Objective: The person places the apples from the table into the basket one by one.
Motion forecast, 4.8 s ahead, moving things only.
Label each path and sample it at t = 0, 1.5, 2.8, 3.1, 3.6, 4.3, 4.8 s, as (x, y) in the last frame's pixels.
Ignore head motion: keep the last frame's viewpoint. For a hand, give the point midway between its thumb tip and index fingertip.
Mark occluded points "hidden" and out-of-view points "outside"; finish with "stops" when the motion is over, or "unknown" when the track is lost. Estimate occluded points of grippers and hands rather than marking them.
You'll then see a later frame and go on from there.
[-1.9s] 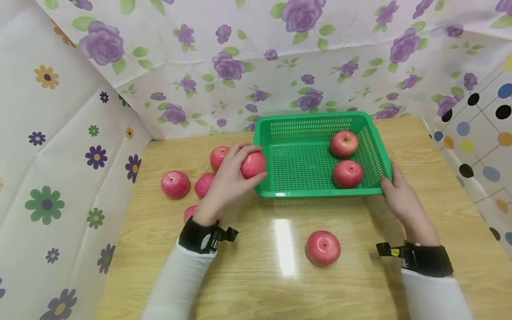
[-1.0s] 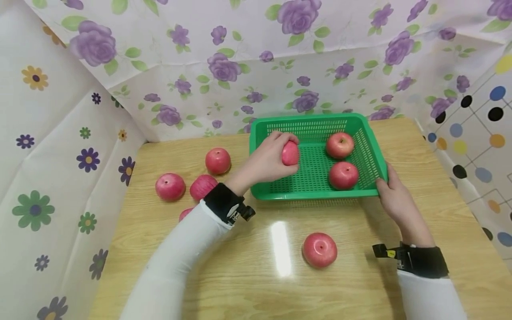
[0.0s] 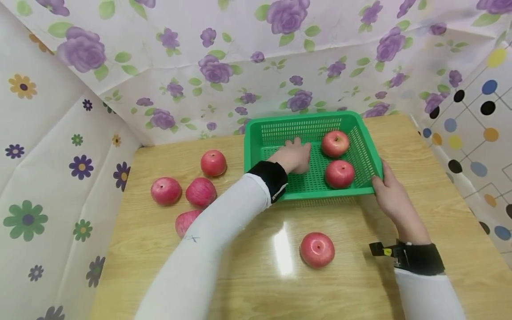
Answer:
left hand: (302, 155) (321, 160) (321, 154) (320, 154) (318, 154) (310, 149) (284, 145)

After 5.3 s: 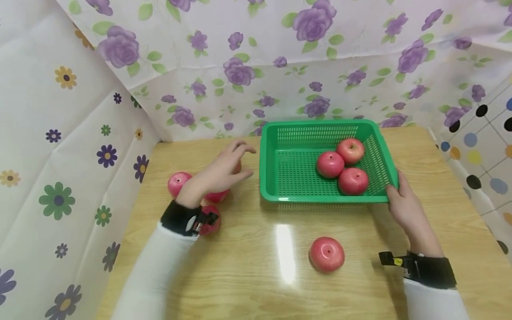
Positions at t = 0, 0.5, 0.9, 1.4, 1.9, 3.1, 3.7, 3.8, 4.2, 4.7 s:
pinkish-red streaked apple: (208, 220) (208, 220) (205, 221) (203, 222) (201, 222) (212, 211) (266, 179) (278, 176) (313, 172) (327, 177)
left hand: (252, 162) (208, 191) (207, 209) (210, 218) (210, 219) (221, 207) (277, 178) (289, 176) (319, 170) (330, 173)

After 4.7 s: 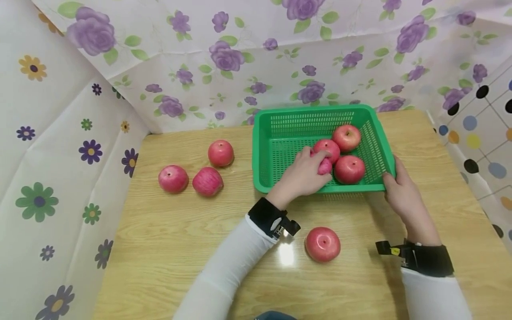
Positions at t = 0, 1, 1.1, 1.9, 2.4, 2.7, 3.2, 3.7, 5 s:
left hand: (325, 164) (329, 173) (330, 173) (332, 171) (330, 165) (323, 160) (309, 154) (284, 142) (205, 163)

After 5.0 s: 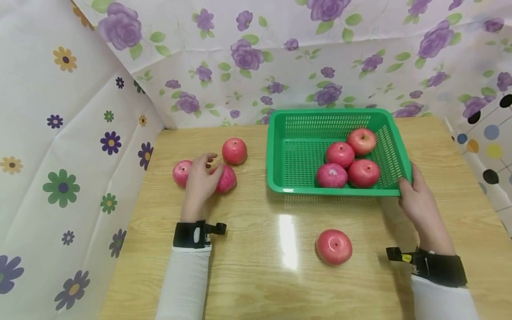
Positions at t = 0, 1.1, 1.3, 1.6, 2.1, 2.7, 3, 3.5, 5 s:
pinkish-red streaked apple: (224, 179) (228, 183) (228, 182) (228, 180) (226, 175) (233, 164) (249, 155) (278, 143) (325, 140)
left hand: (219, 160) (235, 181) (234, 180) (233, 177) (231, 170) (235, 153) (251, 146) (281, 136) (325, 141)

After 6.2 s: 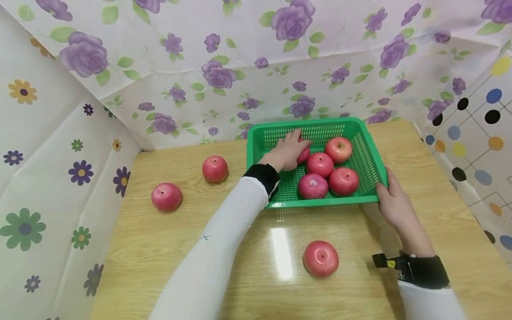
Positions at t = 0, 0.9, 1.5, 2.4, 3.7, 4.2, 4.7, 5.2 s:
glossy red apple: (321, 258) (321, 258) (321, 258) (321, 258) (316, 257) (316, 256) (311, 248) (290, 174)
left hand: (300, 152) (271, 136) (244, 184) (257, 190) stops
right hand: (374, 169) (374, 170) (374, 169) (385, 180) (299, 261) (300, 260) (294, 251) (277, 179)

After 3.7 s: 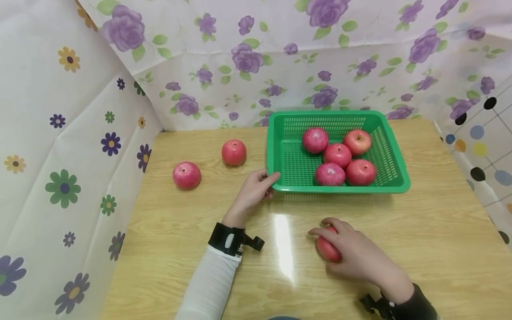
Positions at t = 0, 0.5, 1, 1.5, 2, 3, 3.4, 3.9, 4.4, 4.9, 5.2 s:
glossy red apple: (330, 244) (330, 243) (329, 233) (313, 161) (304, 158) (305, 163) stops
right hand: (315, 246) (315, 245) (313, 234) (299, 165) (291, 163) (295, 167) (292, 166) (297, 157) (324, 154) (374, 143) (396, 154)

